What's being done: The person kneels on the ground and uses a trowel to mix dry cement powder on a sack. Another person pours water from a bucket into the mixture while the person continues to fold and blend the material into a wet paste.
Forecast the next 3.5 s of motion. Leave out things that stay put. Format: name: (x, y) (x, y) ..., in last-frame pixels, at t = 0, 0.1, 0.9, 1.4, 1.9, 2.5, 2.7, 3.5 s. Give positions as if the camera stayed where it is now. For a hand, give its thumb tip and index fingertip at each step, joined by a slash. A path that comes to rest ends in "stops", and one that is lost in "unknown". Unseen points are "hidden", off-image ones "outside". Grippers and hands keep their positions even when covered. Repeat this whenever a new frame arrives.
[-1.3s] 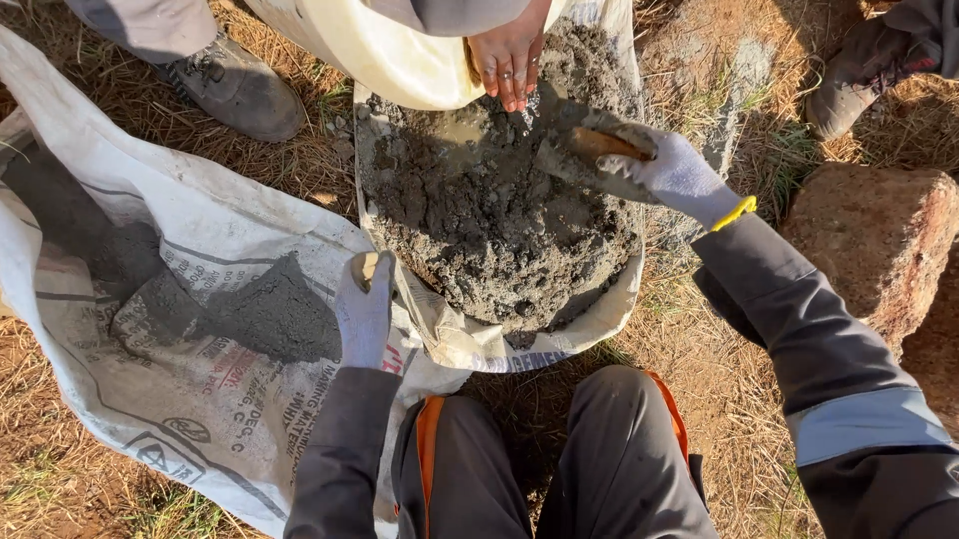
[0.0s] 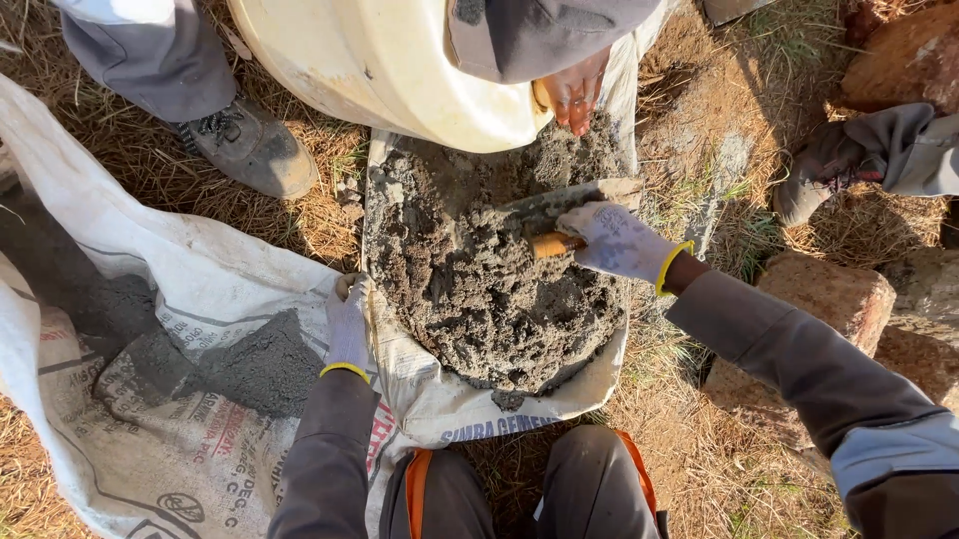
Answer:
wooden-handled metal trowel: (562, 219) (577, 219) (574, 215) (569, 264) (608, 113) (608, 126) (551, 148) (560, 241)
left hand: (373, 275)/(375, 281) (373, 275)/(372, 277) (417, 393)/(393, 391) (438, 420)/(405, 403) (417, 409)/(388, 404) (410, 403)/(388, 402) (415, 407)/(402, 397) (382, 333)/(372, 326)
right hand: (584, 240)/(565, 219) (612, 250)/(591, 235) (604, 244)/(607, 212) (594, 304)/(591, 256) (603, 147)/(611, 127) (612, 152)/(604, 141) (581, 160)/(564, 150) (554, 266)/(554, 241)

